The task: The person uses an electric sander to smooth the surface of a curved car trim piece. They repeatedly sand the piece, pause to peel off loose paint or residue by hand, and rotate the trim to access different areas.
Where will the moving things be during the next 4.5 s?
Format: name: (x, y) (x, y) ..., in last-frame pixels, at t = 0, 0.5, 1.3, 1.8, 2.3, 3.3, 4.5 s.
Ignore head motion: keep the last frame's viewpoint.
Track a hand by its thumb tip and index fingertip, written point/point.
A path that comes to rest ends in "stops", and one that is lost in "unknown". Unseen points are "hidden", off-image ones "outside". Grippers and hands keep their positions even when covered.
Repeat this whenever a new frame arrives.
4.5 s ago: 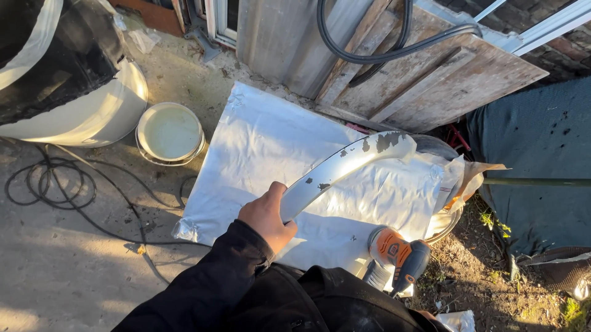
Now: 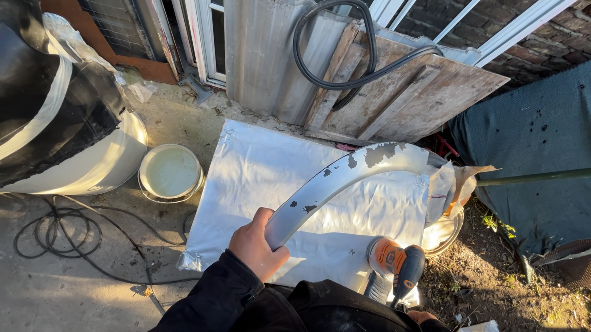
curved silver car trim piece: (328, 182) (327, 183) (348, 208) (360, 219) (358, 222) (351, 239) (349, 243)
left hand: (281, 249)/(271, 221) (280, 250)/(271, 224) (300, 262)/(293, 227) (311, 273)/(312, 238) (310, 271)/(311, 237) (312, 266)/(317, 245) (314, 267)/(316, 245)

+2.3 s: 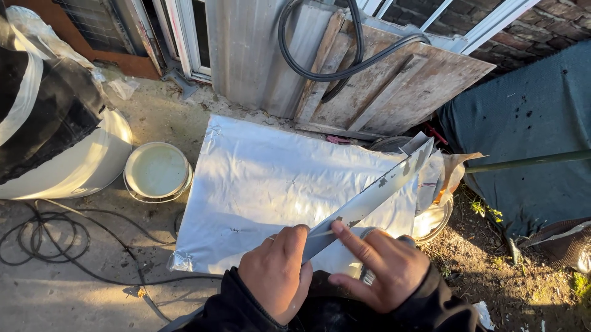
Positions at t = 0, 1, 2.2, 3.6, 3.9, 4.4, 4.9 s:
curved silver car trim piece: (349, 214) (343, 231) (340, 236) (340, 230) (350, 232) (339, 207) (342, 195)
left hand: (302, 265)/(303, 231) (305, 260)/(308, 238) (306, 261)/(308, 239) (303, 262)/(304, 242) (305, 275)/(307, 243) (297, 264)/(289, 230) (297, 259)/(286, 226)
right hand: (336, 280)/(342, 217) (353, 229)/(379, 237) (349, 232)/(383, 246) (361, 216)/(390, 210) (380, 197)/(410, 165) (449, 239)/(438, 242) (403, 262)/(418, 248)

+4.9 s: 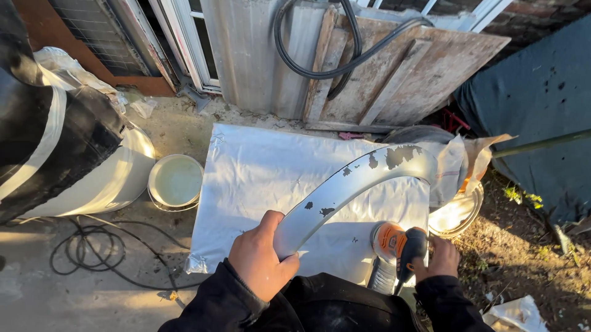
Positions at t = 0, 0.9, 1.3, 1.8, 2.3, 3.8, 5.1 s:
curved silver car trim piece: (334, 190) (330, 217) (330, 224) (334, 223) (334, 224) (336, 225) (326, 202)
left hand: (293, 255)/(281, 224) (298, 264)/(290, 227) (301, 270)/(296, 231) (302, 272)/(300, 237) (302, 272)/(300, 237) (304, 274)/(301, 238) (278, 259)/(268, 239)
right hand: (418, 255)/(432, 240) (345, 248)/(356, 196) (358, 221)/(366, 207) (356, 226)/(367, 208) (356, 225)/(367, 208) (347, 230)/(368, 205) (429, 229)/(414, 246)

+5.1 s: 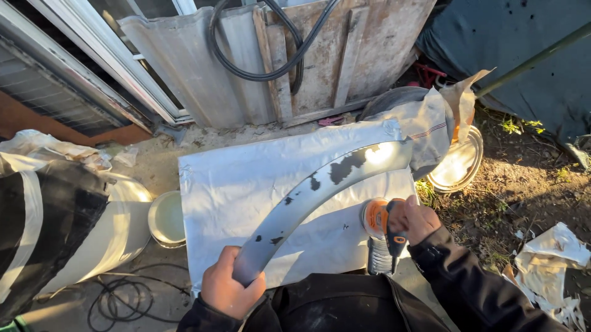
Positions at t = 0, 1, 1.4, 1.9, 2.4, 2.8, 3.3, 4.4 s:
curved silver car trim piece: (294, 205) (322, 227) (323, 233) (317, 232) (320, 230) (327, 233) (332, 241) (328, 235)
left hand: (260, 273)/(246, 256) (284, 273)/(272, 252) (276, 271)/(269, 257) (275, 269)/(268, 255) (275, 269)/(270, 256) (276, 272)/(273, 260) (268, 282)/(260, 274) (261, 280)/(255, 272)
right hand: (409, 199)/(401, 220) (359, 183)/(351, 201) (357, 192)/(350, 200) (343, 199)/(344, 205) (325, 217)/(336, 206) (381, 174)/(366, 197) (418, 158)/(382, 193) (418, 157)/(391, 174)

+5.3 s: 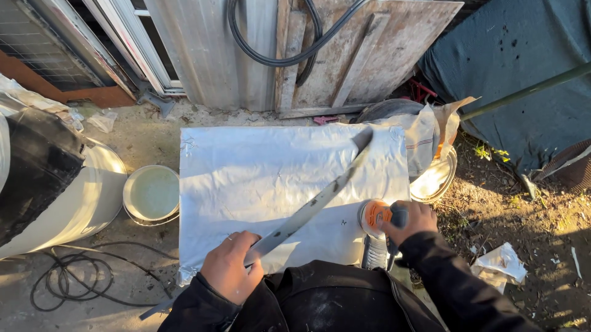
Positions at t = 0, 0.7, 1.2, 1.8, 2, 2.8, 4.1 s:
curved silver car trim piece: (301, 217) (295, 230) (290, 233) (282, 235) (269, 223) (240, 215) outside
orange and black electric sander: (383, 219) (383, 215) (373, 197) (327, 197) (355, 197) (372, 215) (380, 220)
left hand: (257, 260)/(257, 242) (253, 261)/(256, 245) (253, 255)/(263, 233) (246, 256)/(257, 236) (240, 253)/(244, 230) (224, 278)/(213, 251) outside
right hand: (382, 225)/(403, 207) (376, 223)/(397, 198) (403, 239)/(419, 197) (390, 226)/(404, 180) (396, 218)/(421, 176) (383, 211)/(404, 179) (373, 165)/(366, 186)

